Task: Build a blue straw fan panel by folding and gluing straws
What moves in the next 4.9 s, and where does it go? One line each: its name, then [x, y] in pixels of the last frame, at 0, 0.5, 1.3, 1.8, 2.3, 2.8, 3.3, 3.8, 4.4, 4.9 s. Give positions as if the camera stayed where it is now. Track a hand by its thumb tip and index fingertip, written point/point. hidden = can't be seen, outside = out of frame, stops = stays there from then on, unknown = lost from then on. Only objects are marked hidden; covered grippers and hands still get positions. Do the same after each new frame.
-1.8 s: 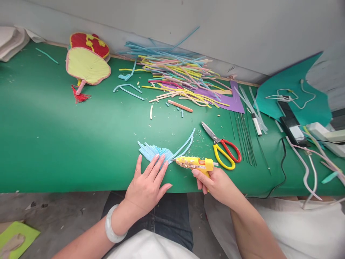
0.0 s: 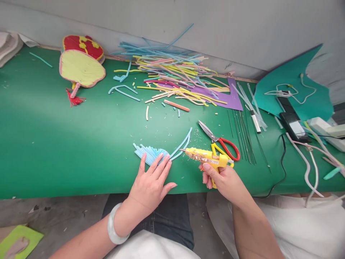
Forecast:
yellow hot glue gun: [210, 158] [209, 158] [206, 158] [206, 158] [206, 158] [207, 159] [239, 151] [238, 125] [227, 124] [228, 126]
left hand: [177, 182]/[173, 163] [176, 182]/[174, 163] [176, 180]/[174, 163] [176, 180]/[173, 163] [175, 180]/[174, 163] [173, 180]/[174, 163] [139, 168]/[142, 156] [138, 167]/[139, 155] [136, 165]/[131, 149] [123, 154]/[104, 134]
right hand: [201, 163]/[201, 177] [200, 163]/[201, 177] [198, 162]/[200, 179] [199, 163]/[200, 179] [199, 163]/[199, 178] [199, 164]/[198, 176] [229, 155]/[223, 161] [233, 133]/[239, 126] [229, 130]/[236, 123] [191, 158]/[206, 140]

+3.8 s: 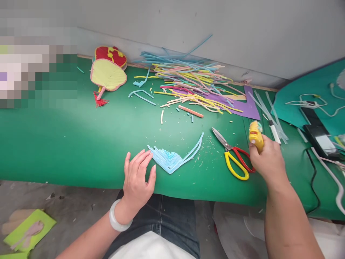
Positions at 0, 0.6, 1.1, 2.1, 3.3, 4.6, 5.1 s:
yellow hot glue gun: [256, 135] [242, 132] stops
left hand: [152, 167]/[155, 156] [150, 165]/[147, 149] [139, 153]/[126, 133] [136, 150]/[125, 132] [135, 151]/[126, 132] [146, 128]/[143, 129] [180, 81]/[182, 75]
right hand: [250, 143]/[257, 136] [245, 139]/[252, 132] [204, 164]/[221, 148] [205, 160]/[216, 145] [204, 162]/[217, 146] [205, 163]/[214, 147] [205, 162]/[214, 147]

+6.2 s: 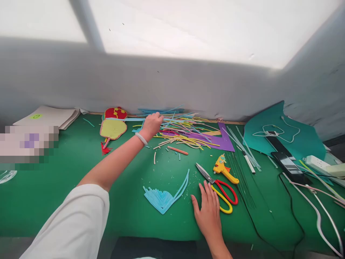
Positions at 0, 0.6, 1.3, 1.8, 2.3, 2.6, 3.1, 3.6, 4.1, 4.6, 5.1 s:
long light blue straw: [137, 119] [150, 158] [174, 200] [186, 225] [176, 226] [175, 219] [178, 216] [176, 213] stops
left hand: [159, 121]/[162, 121] [162, 162]/[167, 153] [135, 193]/[147, 184] [156, 234]/[159, 236] [147, 213]/[149, 214] [143, 211]/[146, 206] [155, 235]/[160, 218] [155, 231]/[156, 213] [156, 230]/[155, 212] [156, 231]/[157, 215] [156, 233]/[158, 215]
right hand: [193, 197]/[199, 184] [191, 200]/[193, 189] [205, 209]/[203, 198] [169, 228]/[166, 227] [171, 221]/[169, 228] [178, 221]/[174, 217] [181, 218]/[174, 215] [168, 221]/[164, 217] [167, 221]/[163, 216] [168, 223]/[163, 215] [170, 226]/[162, 217]

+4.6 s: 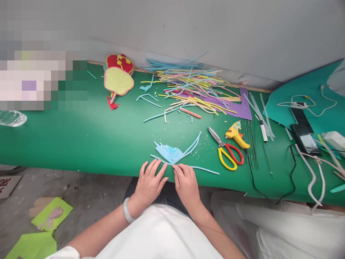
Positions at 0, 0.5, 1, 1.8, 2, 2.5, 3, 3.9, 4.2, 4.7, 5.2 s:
long light blue straw: [184, 165] [183, 164] [181, 161] stops

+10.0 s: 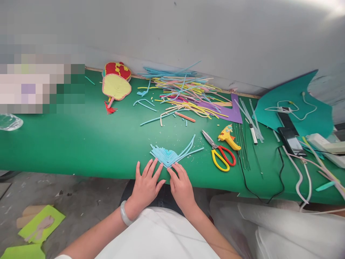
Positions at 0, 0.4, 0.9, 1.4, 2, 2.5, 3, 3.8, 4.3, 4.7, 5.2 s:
long light blue straw: [176, 162] [175, 162] [175, 162] [175, 161] [175, 161] [175, 161] [177, 163] [180, 175] [177, 178] [176, 174] [182, 173]
left hand: [165, 180]/[164, 165] [166, 180]/[164, 164] [166, 181]/[164, 165] [166, 181]/[164, 165] [165, 179]/[164, 164] [167, 180]/[164, 165] [165, 179]/[164, 164] [157, 180]/[158, 176] [166, 176]/[163, 180] stops
right hand: [174, 177]/[166, 169] [174, 177]/[166, 169] [175, 177]/[167, 169] [175, 177]/[167, 168] [175, 177]/[167, 169] [175, 177]/[166, 168] [177, 176]/[171, 166] [174, 173]/[172, 173] [171, 179]/[168, 179] [171, 178]/[168, 181] [174, 176]/[172, 178]

